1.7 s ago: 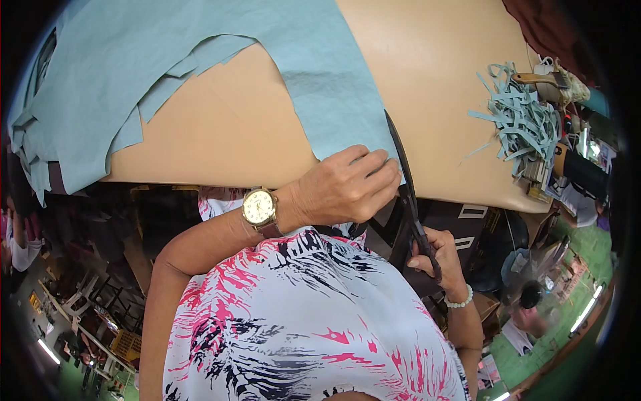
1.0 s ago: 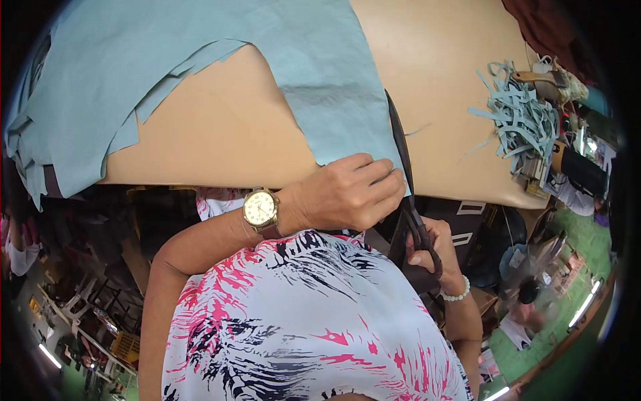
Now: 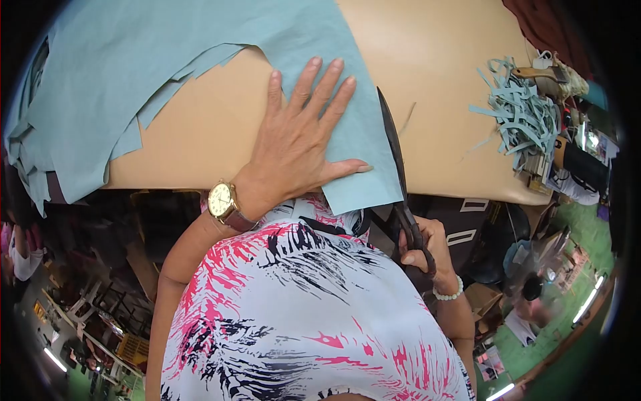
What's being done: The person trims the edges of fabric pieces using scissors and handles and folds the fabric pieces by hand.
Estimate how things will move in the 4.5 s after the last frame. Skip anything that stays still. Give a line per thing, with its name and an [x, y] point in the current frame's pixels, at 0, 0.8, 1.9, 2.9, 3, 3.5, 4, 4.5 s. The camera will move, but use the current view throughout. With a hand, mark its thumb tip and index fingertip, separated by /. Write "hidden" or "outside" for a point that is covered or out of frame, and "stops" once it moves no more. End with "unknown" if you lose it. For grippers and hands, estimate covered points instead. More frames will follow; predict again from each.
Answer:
light teal fabric piece: [225, 22] [233, 24] [231, 19] [224, 33] [223, 33] [226, 34] [223, 34] [215, 37]
left hand: [359, 166]/[354, 80] [361, 166]/[354, 81] [356, 136]/[361, 124] [365, 157]/[367, 152] [365, 158]/[367, 153] [364, 161]/[367, 154] [363, 164]/[364, 155] [363, 168]/[364, 160]

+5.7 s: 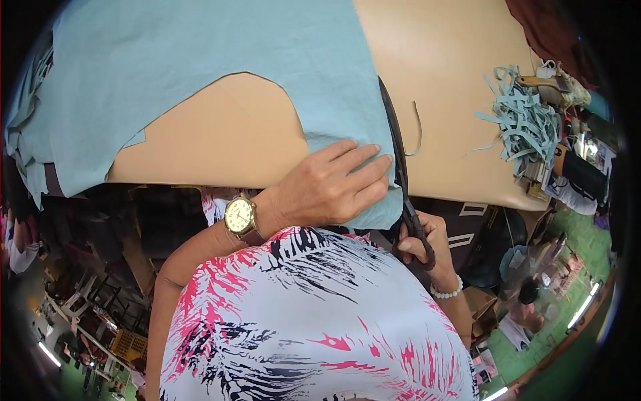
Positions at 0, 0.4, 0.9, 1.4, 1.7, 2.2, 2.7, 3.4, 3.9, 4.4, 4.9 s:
large black scissors: [404, 190] [403, 186] [402, 183] [400, 169] [399, 173] [399, 176] [398, 175] [395, 159] [392, 165] stops
light teal fabric piece: [220, 36] [210, 6] outside outside [201, 1] outside [209, 1] [199, 10] [202, 10] [186, 20] [181, 31]
left hand: [371, 183]/[373, 176] [359, 143]/[368, 98] [353, 127]/[362, 114] [356, 136]/[358, 128] [355, 138]/[361, 130] [356, 141]/[362, 133] [355, 143]/[363, 134] [355, 160]/[359, 153] [357, 165]/[358, 154] [339, 84]/outside [340, 86]/outside
right hand: [392, 243]/[405, 240] [392, 241]/[406, 246] [399, 244]/[408, 248] [401, 234]/[408, 234] [401, 236]/[407, 237] [398, 238]/[407, 241] [400, 241]/[406, 241] [396, 219]/[396, 226] [386, 223]/[394, 229] stops

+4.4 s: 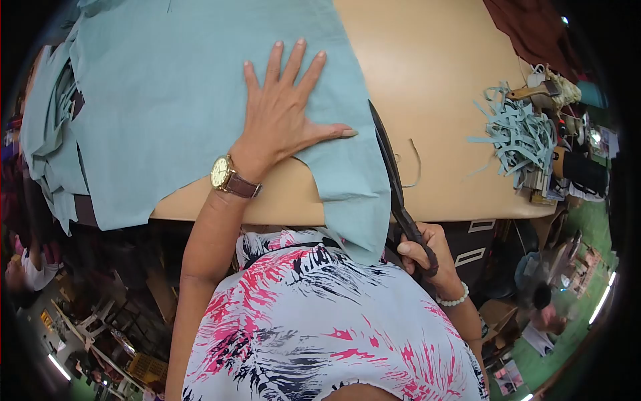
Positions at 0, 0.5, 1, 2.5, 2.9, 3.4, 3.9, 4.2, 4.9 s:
large black scissors: [397, 195] [397, 199] [397, 198] [391, 178] [388, 178] [391, 174] [390, 170] [394, 175] [387, 180]
light teal fabric piece: [212, 80] [208, 90] [215, 89] [208, 89] [209, 90] [209, 84] [212, 80] [211, 78] [200, 93]
left hand: [346, 132]/[322, 55] [346, 133]/[323, 54] [351, 143]/[357, 101] [364, 173]/[355, 118] [363, 172]/[356, 119] [363, 172]/[356, 119] [363, 173]/[356, 121] [365, 171]/[361, 119] [355, 143]/[352, 137]
right hand: [395, 247]/[404, 252] [393, 246]/[403, 250] [391, 243]/[402, 255] [400, 236]/[402, 240] [402, 231]/[399, 240] [407, 229]/[403, 235] [397, 220]/[401, 231] [399, 218]/[403, 231] [393, 230]/[393, 243]

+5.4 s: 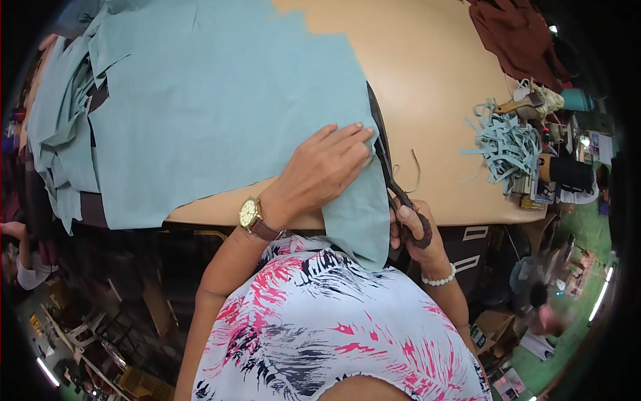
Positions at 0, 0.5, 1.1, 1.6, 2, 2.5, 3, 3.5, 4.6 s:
large black scissors: [387, 170] [390, 175] [388, 182] [386, 156] [386, 161] [389, 163] [390, 147] [392, 155] [414, 64]
light teal fabric piece: [230, 104] [238, 103] [238, 104] [243, 107] [246, 106] [247, 103] [247, 107] [251, 106] [238, 103]
left hand: [362, 162]/[361, 154] [363, 163]/[361, 156] [358, 162]/[362, 151] [358, 172]/[360, 166] [358, 173]/[360, 167] [358, 173]/[362, 166] [360, 184]/[360, 178] [359, 180]/[363, 175] [360, 182]/[355, 173]
right hand: [397, 208]/[392, 223] [399, 212]/[395, 229] [387, 219]/[390, 234] [392, 187]/[389, 209] [388, 192]/[388, 213] [389, 188]/[389, 214] [386, 163]/[384, 188] [381, 171]/[384, 198] [410, 93]/[428, 97]

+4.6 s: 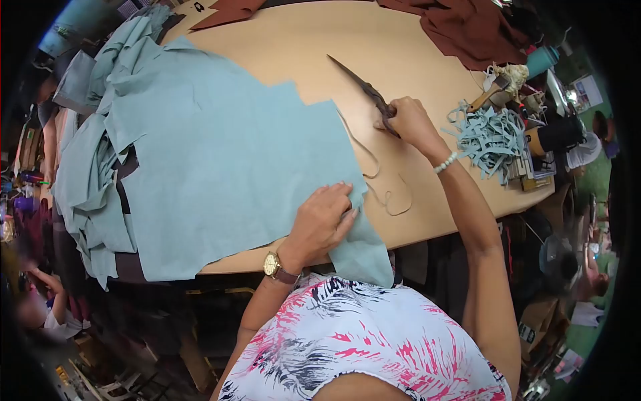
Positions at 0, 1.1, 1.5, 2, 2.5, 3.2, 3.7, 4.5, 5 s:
large black scissors: [377, 98] [361, 83] [361, 83] [361, 83] [361, 83] [360, 83] [395, 145] [392, 213] [400, 234]
light teal fabric piece: [240, 168] [231, 172] [225, 179] [150, 185] [257, 148] [269, 175] [254, 178] [250, 148] [260, 171]
left hand: [352, 213]/[346, 207] [345, 214]/[334, 195] [151, 200]/[126, 208] [40, 212]/[37, 213] [192, 51]/[189, 47] [307, 105]/[297, 81] [337, 179]/[330, 159] [312, 119]/[301, 89] [339, 187]/[345, 167]
right hand: [380, 125]/[397, 123] [493, 39]/[487, 28] [275, 92]/[280, 81] [237, 158]/[238, 134] [341, 133]/[347, 115] [374, 114]/[378, 100] [401, 183]/[411, 177] [399, 257]/[415, 258] [406, 271]/[413, 272]

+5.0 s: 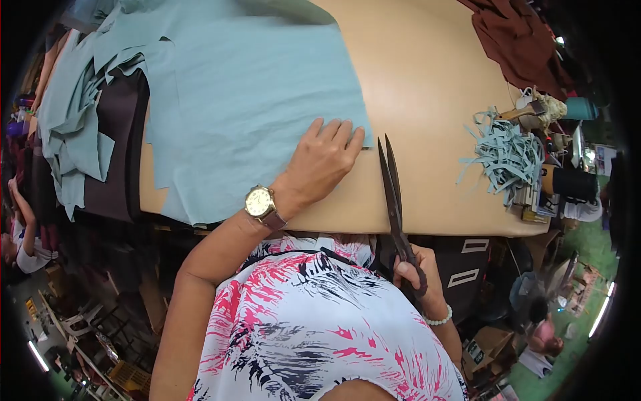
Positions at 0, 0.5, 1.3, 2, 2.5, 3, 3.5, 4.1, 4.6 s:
large black scissors: [396, 223] [381, 210] [379, 207] [379, 212] [378, 206] [374, 201] [375, 204] [373, 196] [373, 202]
light teal fabric piece: [255, 110] [262, 118] [264, 121] [265, 123] [266, 126] [266, 130] [269, 131] [270, 135] hidden
left hand: [342, 151]/[355, 131] [353, 162]/[359, 149] [355, 166]/[360, 153] [353, 166]/[359, 154] [355, 169]/[362, 159] [355, 176]/[361, 165] [354, 177]/[362, 167] [355, 188]/[362, 178] unknown
right hand: [391, 265]/[397, 268] [370, 263]/[382, 261] [365, 260]/[379, 258] [368, 262]/[383, 266] [368, 257]/[380, 257] [363, 250]/[376, 253] [363, 251]/[377, 258] [362, 240]/[373, 243] [361, 240]/[371, 248]

